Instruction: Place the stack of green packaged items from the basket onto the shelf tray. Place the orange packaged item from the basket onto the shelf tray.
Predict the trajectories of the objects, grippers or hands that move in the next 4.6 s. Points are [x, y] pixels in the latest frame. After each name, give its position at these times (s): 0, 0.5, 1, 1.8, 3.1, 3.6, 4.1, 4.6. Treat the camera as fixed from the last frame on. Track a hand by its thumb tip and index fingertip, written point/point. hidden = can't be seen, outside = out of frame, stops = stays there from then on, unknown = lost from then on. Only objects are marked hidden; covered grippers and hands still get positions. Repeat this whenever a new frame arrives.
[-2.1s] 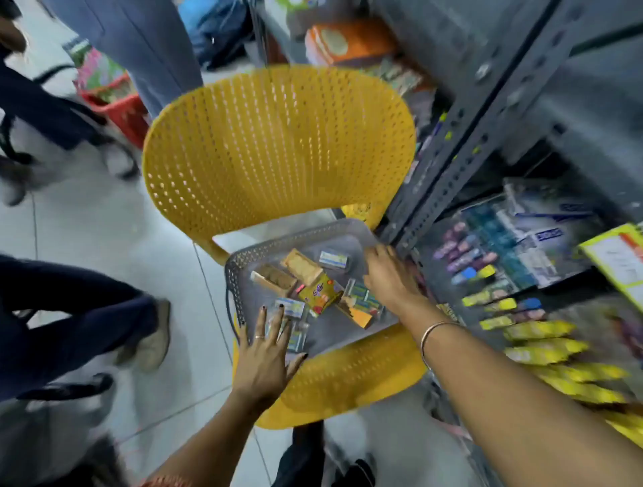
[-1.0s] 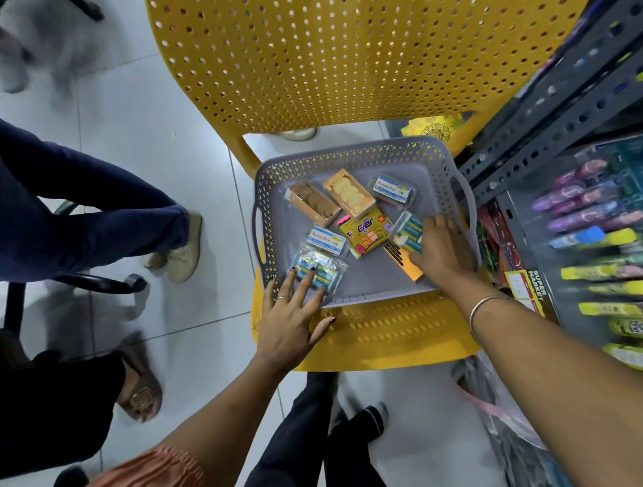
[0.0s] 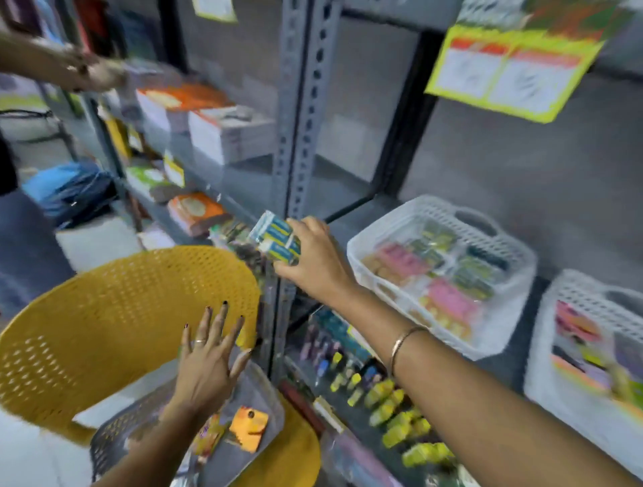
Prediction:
green and blue striped pack: [276, 239] [472, 231] [470, 274] [466, 274] hidden hidden hidden [478, 282]
orange packet: [247, 428] [247, 428] [247, 428] [247, 428] [241, 426] [238, 424] [234, 353] [313, 219]
left hand: [256, 339]/[245, 319] [404, 287]/[392, 246] [417, 291]/[403, 268] [414, 294]/[407, 260] outside outside [199, 433]/[174, 417] [269, 304]/[247, 276]
right hand: [283, 258]/[295, 222] [460, 250]/[478, 227] [453, 289]/[471, 281] [469, 289]/[474, 270] [238, 449]/[247, 407] [237, 444]/[249, 403] [231, 375]/[248, 336] [313, 248]/[340, 209]

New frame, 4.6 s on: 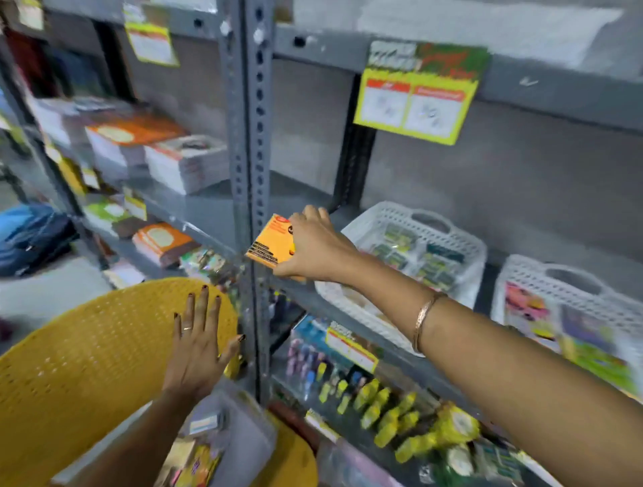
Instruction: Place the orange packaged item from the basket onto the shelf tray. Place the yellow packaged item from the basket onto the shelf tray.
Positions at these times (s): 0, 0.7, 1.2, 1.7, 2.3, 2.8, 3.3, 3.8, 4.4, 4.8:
orange packet: [274, 242] [569, 321] [549, 384] [538, 384] [554, 391] stops
yellow packet with pink edge: [201, 467] [201, 467] [201, 467] [201, 467] [201, 467] [201, 467] [197, 471] [198, 474] [211, 439] [215, 324]
left hand: [245, 327]/[221, 302] [579, 381]/[529, 310] [566, 407]/[529, 354] [563, 405]/[536, 347] [414, 355]/[401, 305] [191, 471]/[168, 450] outside outside outside [198, 405]/[181, 397]
right hand: [278, 269]/[300, 228] [561, 347]/[578, 308] [541, 407]/[552, 361] [542, 405]/[540, 359] [462, 261]/[449, 246] [226, 384]/[221, 376] [213, 451]/[200, 445] [217, 481]/[196, 450] [223, 451]/[221, 411] [225, 344]/[236, 295]

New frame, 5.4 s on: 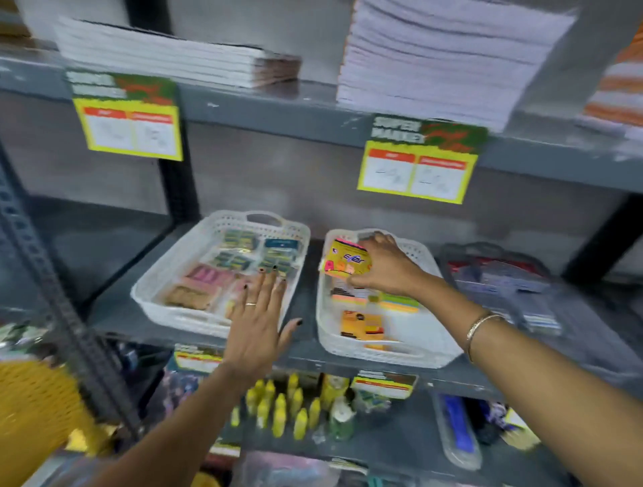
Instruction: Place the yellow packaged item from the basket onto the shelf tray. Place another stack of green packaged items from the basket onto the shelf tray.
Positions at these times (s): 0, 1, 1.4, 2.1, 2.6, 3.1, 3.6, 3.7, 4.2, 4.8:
yellow packet with pink edge: [347, 259] [406, 332] hidden hidden hidden [408, 334] stops
left hand: [306, 307]/[286, 288] [380, 325]/[360, 289] [374, 323]/[359, 293] [367, 334]/[342, 307] [368, 334]/[345, 298] [352, 333]/[334, 291] [74, 407]/[33, 379] [5, 477]/outside outside outside
right hand: [349, 285]/[358, 250] [408, 345]/[403, 312] [370, 335]/[363, 310] [364, 340]/[359, 309] [360, 338]/[356, 309] [368, 322]/[362, 293] [143, 335]/[141, 319] [84, 408]/[76, 388] outside outside

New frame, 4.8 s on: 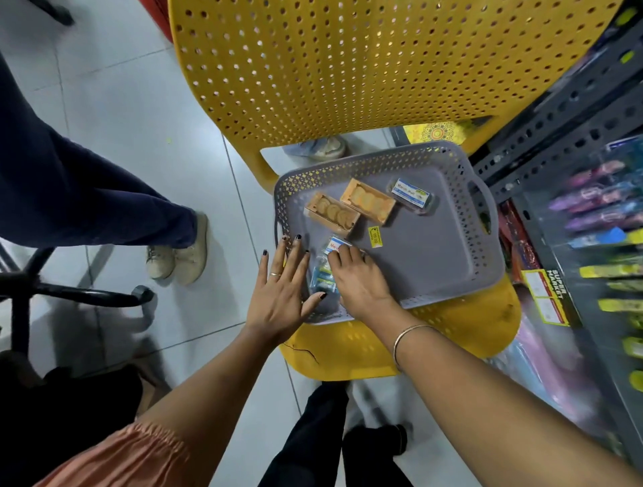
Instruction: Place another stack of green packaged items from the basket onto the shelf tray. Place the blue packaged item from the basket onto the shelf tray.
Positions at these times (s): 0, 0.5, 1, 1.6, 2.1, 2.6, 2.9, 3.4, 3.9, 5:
green and blue striped pack: [323, 275] [429, 221] hidden hidden hidden hidden hidden hidden hidden hidden
small clear box with blue label: [411, 195] [411, 195] [411, 195] [411, 195] [411, 195] [411, 195] [411, 195] [411, 195] [411, 195] [614, 76]
left hand: [324, 283]/[301, 250] [343, 241]/[312, 207] unknown
right hand: [345, 301]/[339, 267] [429, 252]/[447, 196] unknown

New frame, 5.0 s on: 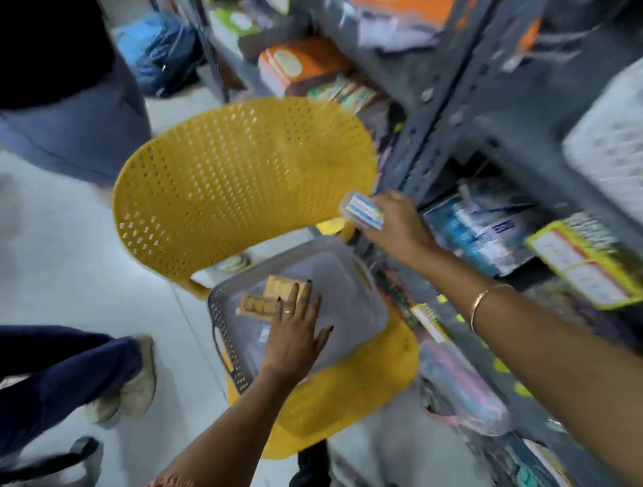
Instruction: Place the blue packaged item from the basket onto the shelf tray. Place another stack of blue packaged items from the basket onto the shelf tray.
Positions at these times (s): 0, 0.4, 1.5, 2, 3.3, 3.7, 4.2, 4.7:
small clear box with blue label: [363, 211] outside outside outside hidden hidden hidden hidden
small clear box with blue label: [265, 333] [265, 333] [265, 333] [265, 333] [265, 333] [271, 337] [286, 323] [533, 159]
left hand: [332, 320]/[317, 298] [620, 274]/[575, 231] unknown
right hand: [361, 224]/[373, 206] outside outside outside [310, 305]/[307, 292] [281, 353]/[276, 323] [299, 334]/[294, 307] [509, 202]/[515, 161]

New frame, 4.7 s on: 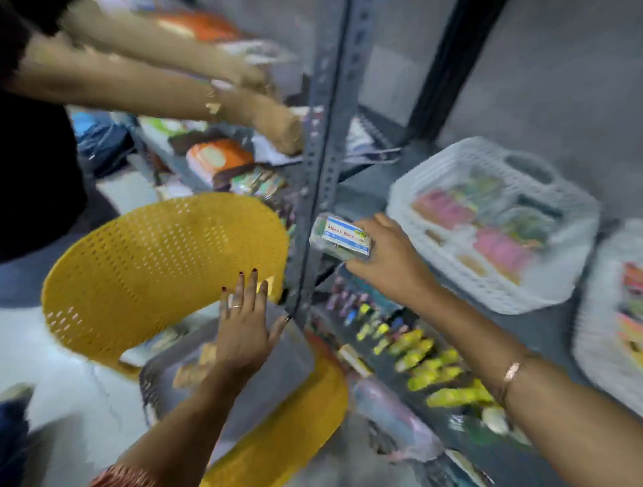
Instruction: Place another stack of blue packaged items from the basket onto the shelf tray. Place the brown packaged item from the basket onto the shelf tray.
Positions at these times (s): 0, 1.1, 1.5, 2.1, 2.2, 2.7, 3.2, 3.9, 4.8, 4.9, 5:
small clear box with blue label: [342, 237] outside outside outside outside hidden hidden hidden hidden hidden hidden
left hand: [286, 310]/[261, 290] outside outside outside outside outside [276, 353]/[245, 330] [220, 430]/[200, 428] [220, 439]/[203, 432] stops
right hand: [347, 259]/[351, 233] outside outside outside outside outside [324, 271]/[312, 264] [202, 388]/[199, 370] [205, 390]/[200, 369] [202, 389]/[196, 366] [200, 383]/[193, 360]

